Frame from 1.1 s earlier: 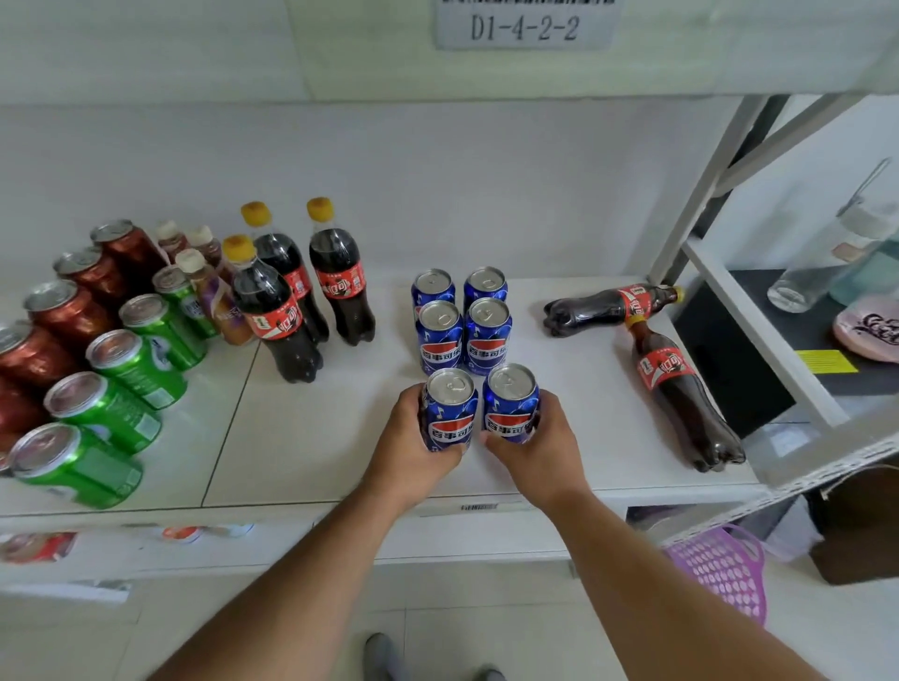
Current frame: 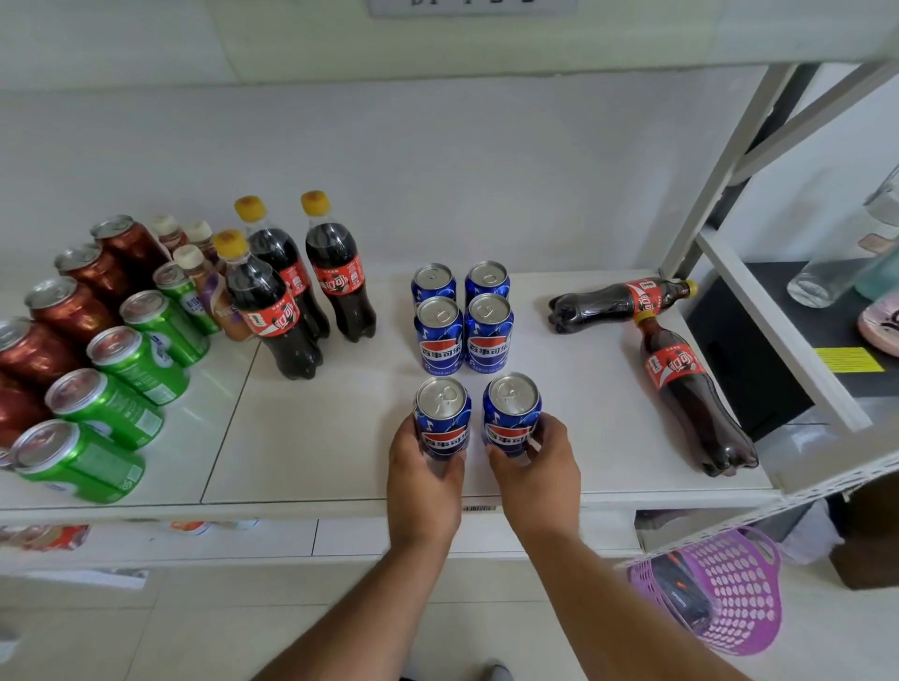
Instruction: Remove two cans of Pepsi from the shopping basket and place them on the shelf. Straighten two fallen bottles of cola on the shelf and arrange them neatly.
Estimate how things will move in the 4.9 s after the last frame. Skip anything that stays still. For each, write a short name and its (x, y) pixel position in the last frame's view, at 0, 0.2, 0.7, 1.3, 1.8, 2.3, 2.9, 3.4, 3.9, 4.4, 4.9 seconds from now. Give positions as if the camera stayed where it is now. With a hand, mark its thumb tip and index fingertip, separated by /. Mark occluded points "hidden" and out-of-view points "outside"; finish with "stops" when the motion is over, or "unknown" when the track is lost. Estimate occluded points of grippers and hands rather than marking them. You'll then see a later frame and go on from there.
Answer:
blue Pepsi can: (442, 416) (441, 403) (438, 375) stops
blue Pepsi can: (511, 413) (506, 401) (497, 375) stops
cola bottle with yellow cap: (621, 303) (621, 303) (621, 303) (621, 303) (621, 303) (621, 303) (621, 303) (621, 303) (626, 301) (613, 303) (594, 287)
cola bottle with yellow cap: (692, 396) (692, 396) (692, 396) (692, 396) (692, 396) (692, 396) (692, 396) (692, 396) (692, 391) (683, 394) (699, 375)
left hand: (465, 448)/(422, 406) (465, 433)/(422, 392) (461, 402)/(423, 365) (462, 406)/(424, 363) (441, 444)/(396, 400) (488, 494)/(449, 426) (631, 476)/(578, 406) (639, 385)/(596, 327) (618, 329)/(603, 289) (617, 327)/(602, 292) (611, 312)/(584, 281)
right hand: (488, 439)/(526, 412) (485, 427)/(522, 402) (477, 400)/(508, 375) (475, 401)/(505, 375) (527, 420)/(573, 393) (561, 482)/(613, 442) (694, 467)/(723, 445) (698, 424)/(728, 407) (686, 389)/(722, 383) (674, 405)/(696, 394) (678, 381)/(708, 378)

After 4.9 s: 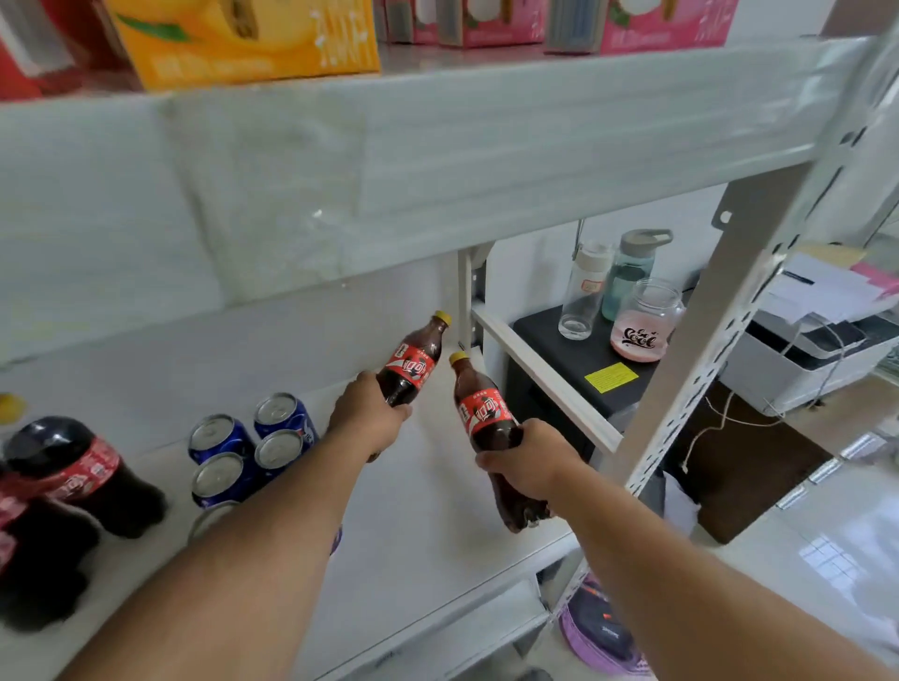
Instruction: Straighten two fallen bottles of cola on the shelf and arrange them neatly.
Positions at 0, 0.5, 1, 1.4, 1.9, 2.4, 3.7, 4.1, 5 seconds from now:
cola bottle with yellow cap: (402, 379) (353, 397) (270, 536) outside outside outside (67, 609) (71, 606) (86, 575)
cola bottle with yellow cap: (496, 442) (454, 439) (406, 519) (271, 650) outside (16, 571) (92, 528) (84, 506) (90, 506)
left hand: (411, 405)/(381, 382) (368, 451)/(344, 407) (308, 630)/(252, 581) outside outside outside outside/(8, 666) outside/(15, 657) (58, 665)/(41, 626)
right hand: (478, 457)/(506, 441) (430, 468)/(456, 442) (382, 566)/(402, 529) outside/(278, 651) outside/(33, 676) (34, 640)/(42, 620) (100, 593)/(132, 553) (95, 575)/(128, 532) (62, 657)/(59, 641)

